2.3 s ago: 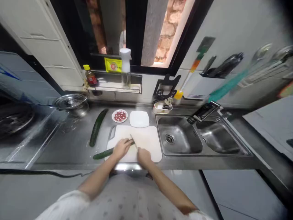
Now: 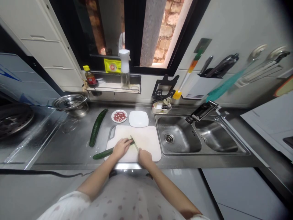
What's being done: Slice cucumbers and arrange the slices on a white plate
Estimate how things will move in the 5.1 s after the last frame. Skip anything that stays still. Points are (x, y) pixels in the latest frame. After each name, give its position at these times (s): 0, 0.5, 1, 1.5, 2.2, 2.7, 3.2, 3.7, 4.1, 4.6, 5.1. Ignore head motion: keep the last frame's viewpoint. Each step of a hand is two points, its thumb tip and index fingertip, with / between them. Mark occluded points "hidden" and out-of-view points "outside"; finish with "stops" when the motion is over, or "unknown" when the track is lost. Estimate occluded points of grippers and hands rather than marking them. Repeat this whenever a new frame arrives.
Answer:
kitchen knife with black handle: (137, 147) (140, 152) (143, 145) (143, 147) (145, 146) (145, 145) (146, 145) (145, 145) (143, 141) (137, 142) (135, 141)
thin cucumber slice: hidden (138, 148) (137, 141) (134, 141) (123, 132) (119, 129) stops
left hand: (129, 145)/(133, 140) (129, 144)/(133, 140) (124, 143)/(127, 138) (131, 140)/(132, 137) (121, 132)/(122, 132) (117, 128)/(117, 128) (117, 128)/(118, 127) (117, 128)/(118, 128) (126, 138)/(127, 137) (130, 142)/(132, 140) (131, 143)/(133, 140)
right hand: (141, 153)/(139, 152) (145, 157)/(143, 156) (149, 150)/(146, 143) (147, 149)/(144, 142) (151, 150)/(149, 144) (152, 151)/(150, 143) (151, 150)/(150, 143) (151, 151)/(149, 144) (146, 145)/(145, 146) (139, 145)/(139, 145) (138, 146)/(138, 145)

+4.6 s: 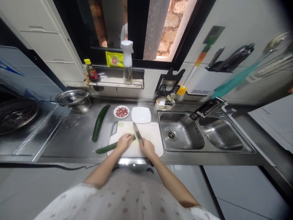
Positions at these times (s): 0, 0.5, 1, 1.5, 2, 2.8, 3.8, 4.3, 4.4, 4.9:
kitchen knife with black handle: (140, 138) (138, 137) (137, 137) (137, 137) (140, 144) (135, 134) (136, 135) (136, 137) (138, 140) (138, 141)
right hand: (141, 141)/(142, 141) (140, 142)/(141, 141) (140, 141)/(140, 142) (140, 142)/(139, 141) (144, 150)/(143, 149) (138, 139)/(137, 138) (139, 140)/(138, 139) (140, 142)/(139, 141) (141, 146)/(141, 144) (142, 147)/(141, 146)

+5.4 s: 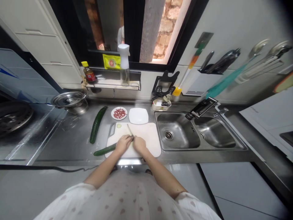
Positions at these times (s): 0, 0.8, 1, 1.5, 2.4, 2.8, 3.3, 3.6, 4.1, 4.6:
kitchen knife with black handle: (132, 135) (135, 140) (133, 137) (137, 144) (135, 140) (135, 139) (134, 138) (135, 139) (133, 137) (135, 140)
right hand: (136, 139)/(135, 139) (139, 144)/(137, 144) (137, 142)/(136, 141) (141, 150)/(140, 149) (139, 145)/(137, 144) (138, 144)/(137, 143) (138, 143)/(136, 142) (138, 144)/(137, 144) (137, 142)/(136, 142) (138, 145)/(137, 145)

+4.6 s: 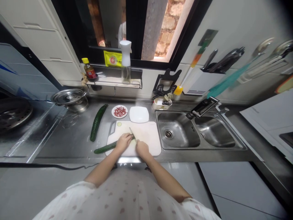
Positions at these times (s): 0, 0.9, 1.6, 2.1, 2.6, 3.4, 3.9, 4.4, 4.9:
kitchen knife with black handle: (135, 139) (143, 138) (145, 142) (146, 142) (149, 142) (149, 142) (148, 141) (146, 134) (140, 135)
thin cucumber slice: hidden (140, 135) (140, 136) (139, 133) (122, 125) stops
left hand: (132, 138)/(134, 137) (131, 138)/(132, 135) (142, 138)/(143, 134) (139, 133)/(139, 133) (122, 124)/(121, 124) (120, 123)/(121, 124) (120, 124)/(121, 123) (128, 136)/(128, 135) (131, 137)/(132, 135)
right hand: (139, 143)/(138, 143) (148, 142)/(146, 140) (148, 143)/(147, 137) (150, 146)/(149, 139) (153, 147)/(152, 140) (154, 148)/(152, 141) (152, 146)/(151, 140) (149, 138)/(148, 138) (141, 139)/(141, 140)

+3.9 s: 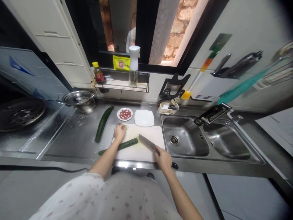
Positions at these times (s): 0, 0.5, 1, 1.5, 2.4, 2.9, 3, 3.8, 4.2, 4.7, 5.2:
kitchen knife with black handle: (152, 146) (151, 139) (144, 140) (140, 141) (139, 139) (141, 146) (142, 147) (138, 138) (141, 145) (139, 142) (138, 138)
left hand: (125, 127)/(125, 126) (132, 140)/(132, 138) (135, 141)/(136, 139) stops
right hand: (157, 152)/(156, 146) (154, 144)/(152, 143) (145, 144)/(146, 145) (142, 145)/(143, 145) (141, 144)/(141, 143) (145, 152)/(144, 152) (146, 154)/(145, 153) (141, 143)/(140, 142) (144, 150)/(143, 149) (143, 148)/(142, 147) (141, 144)/(140, 143)

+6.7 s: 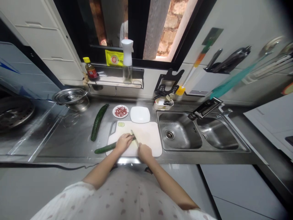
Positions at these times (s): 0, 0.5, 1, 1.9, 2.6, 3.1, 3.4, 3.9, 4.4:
kitchen knife with black handle: (137, 142) (136, 141) (134, 136) (135, 138) (136, 140) (136, 140) (134, 136) (135, 139) (139, 147)
right hand: (141, 147)/(140, 147) (140, 146)/(139, 145) (137, 140)/(136, 140) (139, 143)/(137, 143) (140, 146)/(138, 145) (139, 146)/(138, 145) (137, 140)/(135, 140) (139, 144)/(138, 144) (144, 153)/(142, 152)

